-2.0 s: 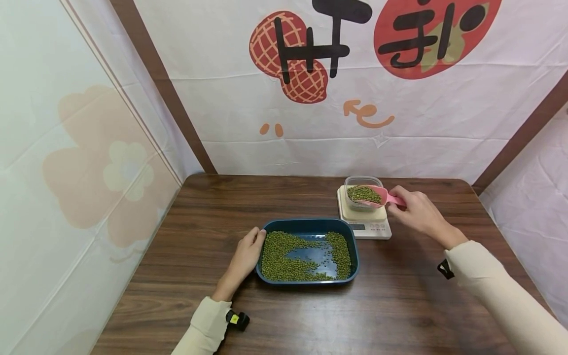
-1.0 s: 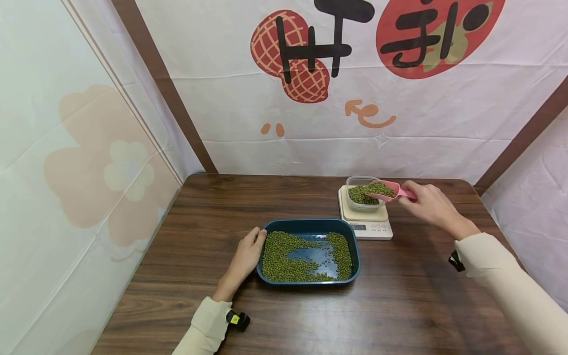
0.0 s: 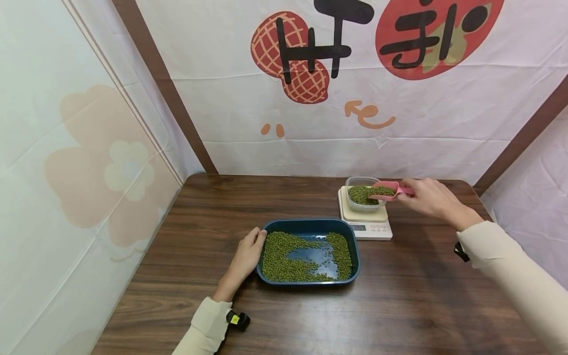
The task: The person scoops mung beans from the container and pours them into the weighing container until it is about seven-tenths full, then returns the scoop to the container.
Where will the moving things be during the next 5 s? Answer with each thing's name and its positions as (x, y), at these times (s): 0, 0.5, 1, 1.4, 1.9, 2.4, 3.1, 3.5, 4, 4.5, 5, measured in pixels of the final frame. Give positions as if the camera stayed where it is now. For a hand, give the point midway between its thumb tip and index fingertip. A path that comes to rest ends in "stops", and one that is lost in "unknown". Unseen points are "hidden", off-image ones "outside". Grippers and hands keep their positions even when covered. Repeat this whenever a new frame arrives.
pink plastic scoop: (390, 190) (390, 188) (391, 187) (392, 189) (390, 189) (386, 193) (368, 207) (355, 225) (343, 241) (341, 252) (337, 256)
right hand: (386, 192) (391, 191) (394, 191) (396, 192) (391, 192) (387, 194) (368, 208) (355, 224) (344, 239) (340, 248) (336, 252)

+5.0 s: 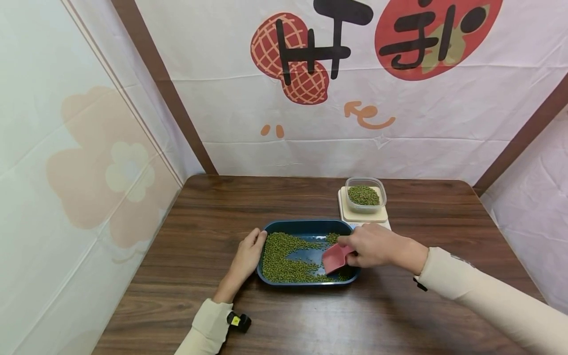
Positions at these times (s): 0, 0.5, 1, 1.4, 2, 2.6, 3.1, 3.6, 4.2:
pink plastic scoop: (337, 256) (327, 259) (317, 259) (309, 258) (298, 257) (289, 259) (283, 260) stops
right hand: (336, 253) (326, 256) (316, 257) (307, 258) (296, 256) (285, 257) (279, 260) (281, 261) (285, 260)

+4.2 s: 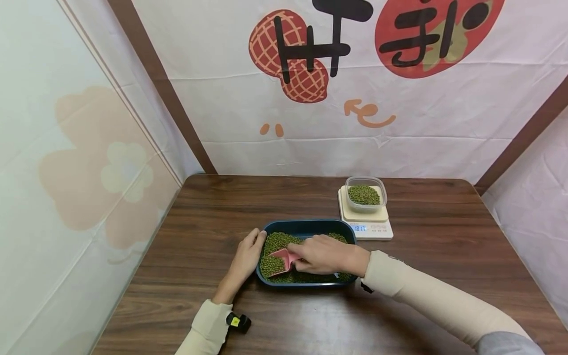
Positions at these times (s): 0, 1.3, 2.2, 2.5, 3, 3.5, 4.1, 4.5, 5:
pink plastic scoop: (281, 261) (298, 250) (315, 241) (321, 237) (334, 230) (346, 219) (361, 207) (372, 199) (382, 193)
right hand: (285, 261) (304, 251) (321, 244) (328, 240) (340, 233) (349, 221) (363, 210) (374, 203) (384, 198)

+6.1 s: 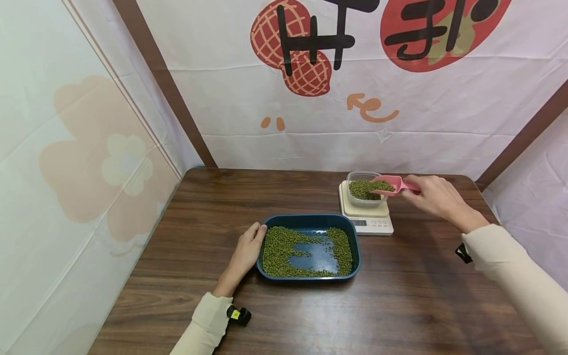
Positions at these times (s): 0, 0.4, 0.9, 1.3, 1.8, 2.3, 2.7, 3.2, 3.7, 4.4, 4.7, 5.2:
pink plastic scoop: (390, 184) (390, 183) (392, 182) (391, 181) (389, 182) (385, 182) (375, 190) (352, 203) (328, 218) (302, 235) (296, 239) (296, 244)
right hand: (390, 188) (390, 186) (392, 185) (394, 184) (390, 185) (386, 185) (378, 192) (356, 206) (335, 219) (307, 236) (300, 240) (298, 245)

